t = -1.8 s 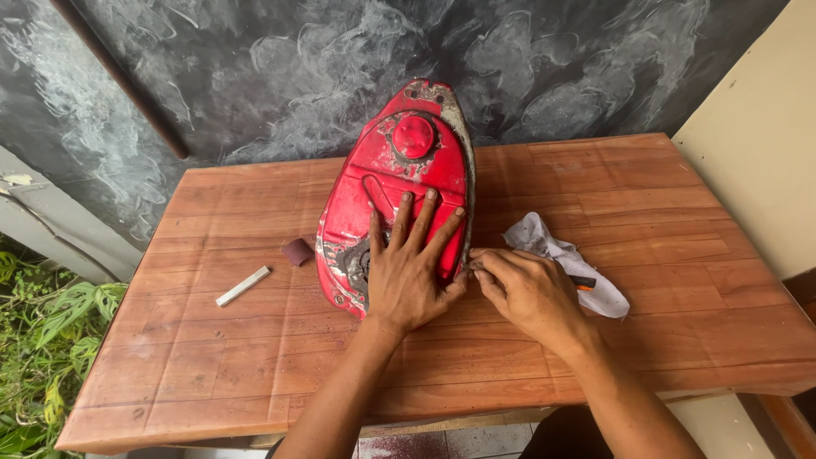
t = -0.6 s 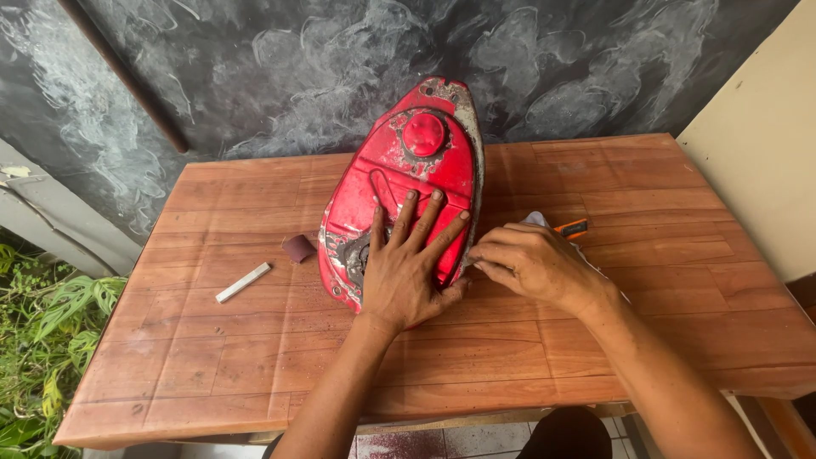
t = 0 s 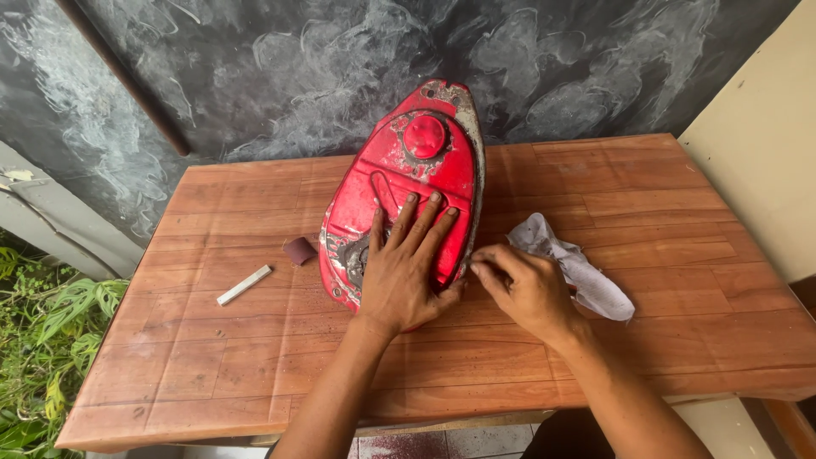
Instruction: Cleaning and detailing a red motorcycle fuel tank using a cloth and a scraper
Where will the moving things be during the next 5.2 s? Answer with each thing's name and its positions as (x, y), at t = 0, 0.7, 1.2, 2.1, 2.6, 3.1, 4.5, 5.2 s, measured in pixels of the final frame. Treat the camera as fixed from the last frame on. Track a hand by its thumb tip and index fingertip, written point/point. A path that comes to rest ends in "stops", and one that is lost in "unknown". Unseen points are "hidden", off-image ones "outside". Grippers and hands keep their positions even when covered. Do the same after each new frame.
orange and black scraper knife: (569, 289) (566, 299) (567, 298) (561, 295) (554, 304) (575, 294) (567, 290) (567, 303)
left hand: (458, 289)/(455, 211) (456, 287)/(454, 208) (448, 289)/(453, 207) (448, 289)/(453, 208) (449, 288)/(452, 208) (455, 284)/(450, 204) (454, 281)/(441, 206) (454, 278)/(439, 205)
right hand: (480, 263)/(474, 256) (471, 260)/(475, 256) (469, 258)/(471, 254) (468, 262)/(473, 257) (465, 279)/(466, 275) (476, 259)/(474, 248) (472, 247)/(474, 248) (467, 262)/(469, 260)

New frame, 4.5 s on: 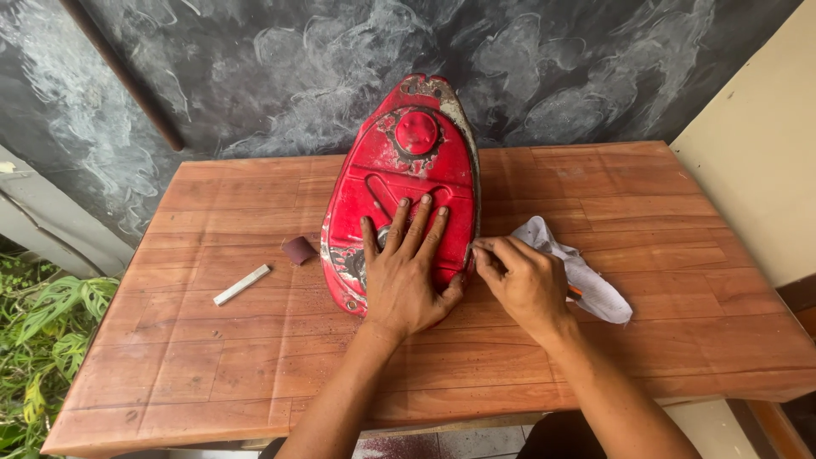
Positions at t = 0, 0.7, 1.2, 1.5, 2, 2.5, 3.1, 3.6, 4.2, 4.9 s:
orange and black scraper knife: (573, 292) (572, 305) (572, 301) (574, 288) (575, 297) (575, 293) (569, 296) (573, 295) (574, 296) (566, 258)

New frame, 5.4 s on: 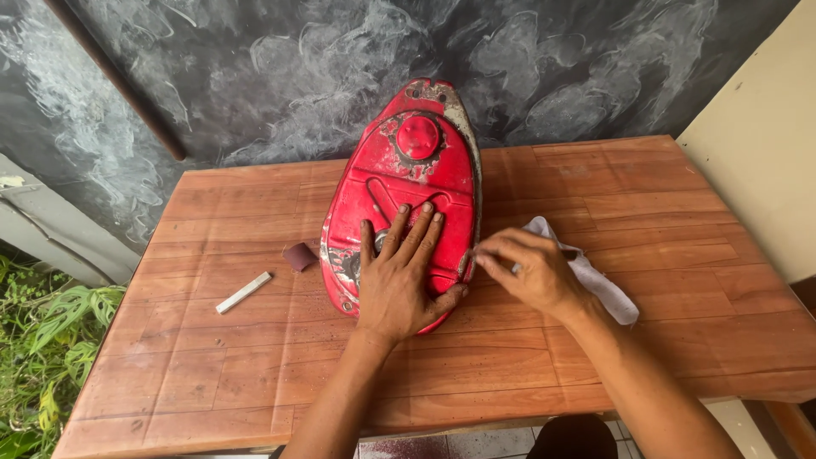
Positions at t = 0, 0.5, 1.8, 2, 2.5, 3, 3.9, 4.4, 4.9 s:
orange and black scraper knife: (566, 255) (566, 250) (517, 233) (576, 254) (575, 262) (572, 268) (579, 271) (578, 278) (575, 280)
left hand: (464, 290)/(442, 214) (460, 293)/(443, 215) (464, 276)/(449, 180) (464, 275)/(449, 182) (464, 273)/(449, 182) (458, 276)/(443, 182) (464, 278)/(440, 188) stops
right hand: (480, 258)/(477, 252) (482, 246)/(477, 243) (489, 220)/(484, 211) (484, 221)/(481, 212) (482, 224)/(482, 220) (479, 232)/(481, 231) (475, 222)/(475, 224) (475, 234)/(475, 232) (476, 237)/(477, 239)

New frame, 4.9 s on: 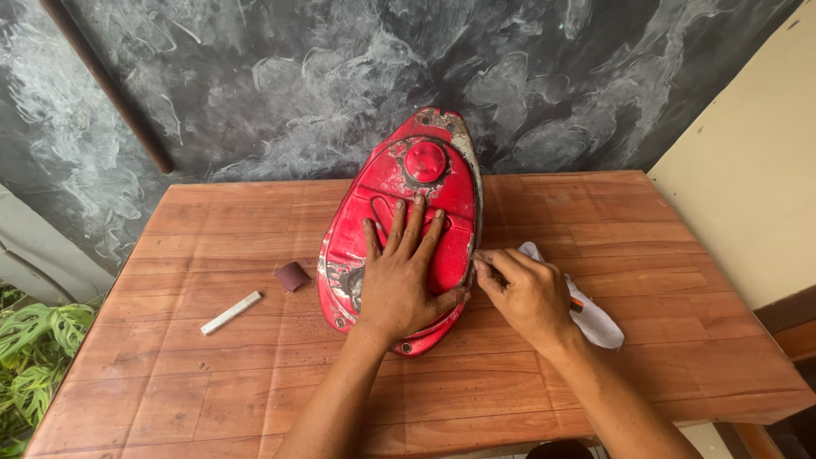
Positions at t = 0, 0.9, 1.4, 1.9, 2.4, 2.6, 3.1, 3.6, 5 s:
right hand: (479, 260)/(479, 262) (478, 240)/(480, 242) (478, 243)/(479, 245) (477, 261)/(480, 262) (479, 248)/(481, 245) (482, 244)/(481, 244) (479, 243)/(482, 241) (476, 255)/(478, 251) (478, 268)/(479, 267)

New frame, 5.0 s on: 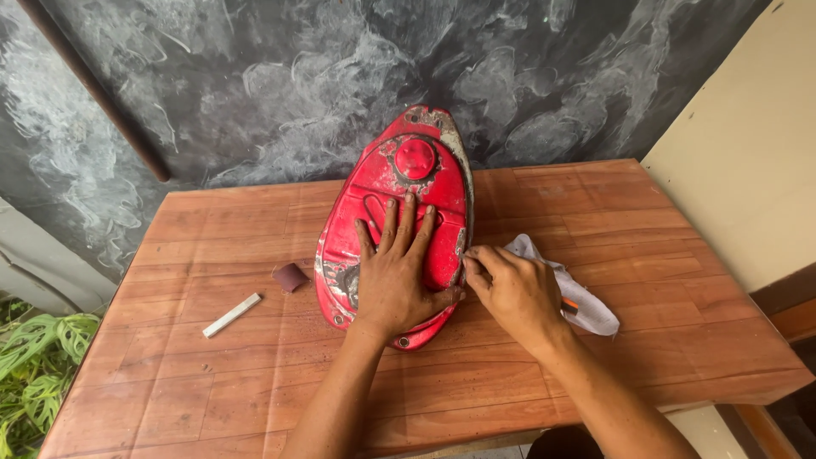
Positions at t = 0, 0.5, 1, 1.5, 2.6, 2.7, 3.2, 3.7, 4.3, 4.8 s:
orange and black scraper knife: (567, 305) (566, 305) (568, 294) (568, 285) (571, 289) (570, 293) (569, 288) (568, 287) (566, 307) (564, 307)
right hand: (470, 261)/(471, 260) (469, 262)/(468, 261) (470, 250)/(471, 248) (471, 239)/(472, 238) (477, 242)/(476, 238) (474, 248)/(475, 243) (472, 245)/(472, 241) (473, 246)/(474, 240) (470, 265)/(472, 260) (471, 268)/(471, 267)

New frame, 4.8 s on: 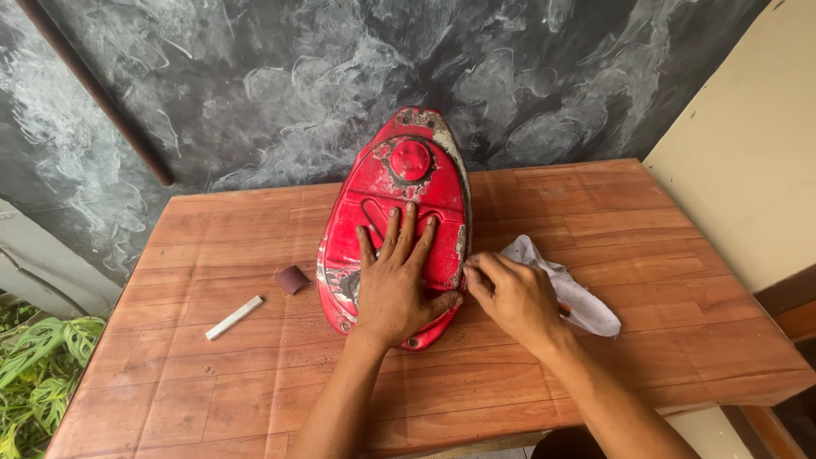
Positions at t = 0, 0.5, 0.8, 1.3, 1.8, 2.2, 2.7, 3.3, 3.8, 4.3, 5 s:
orange and black scraper knife: (562, 309) (559, 310) (551, 289) (565, 297) (563, 301) (565, 298) (562, 295) (560, 303) (560, 303) (559, 305) (562, 294)
right hand: (469, 269)/(469, 268) (469, 276)/(468, 275) (472, 263)/(471, 260) (467, 254)/(468, 251) (467, 254)/(468, 253) (469, 248)/(468, 249) (467, 249)/(468, 251) (464, 256)/(466, 254) (467, 256)/(466, 252) (463, 260)/(464, 258) (467, 250)/(466, 247)

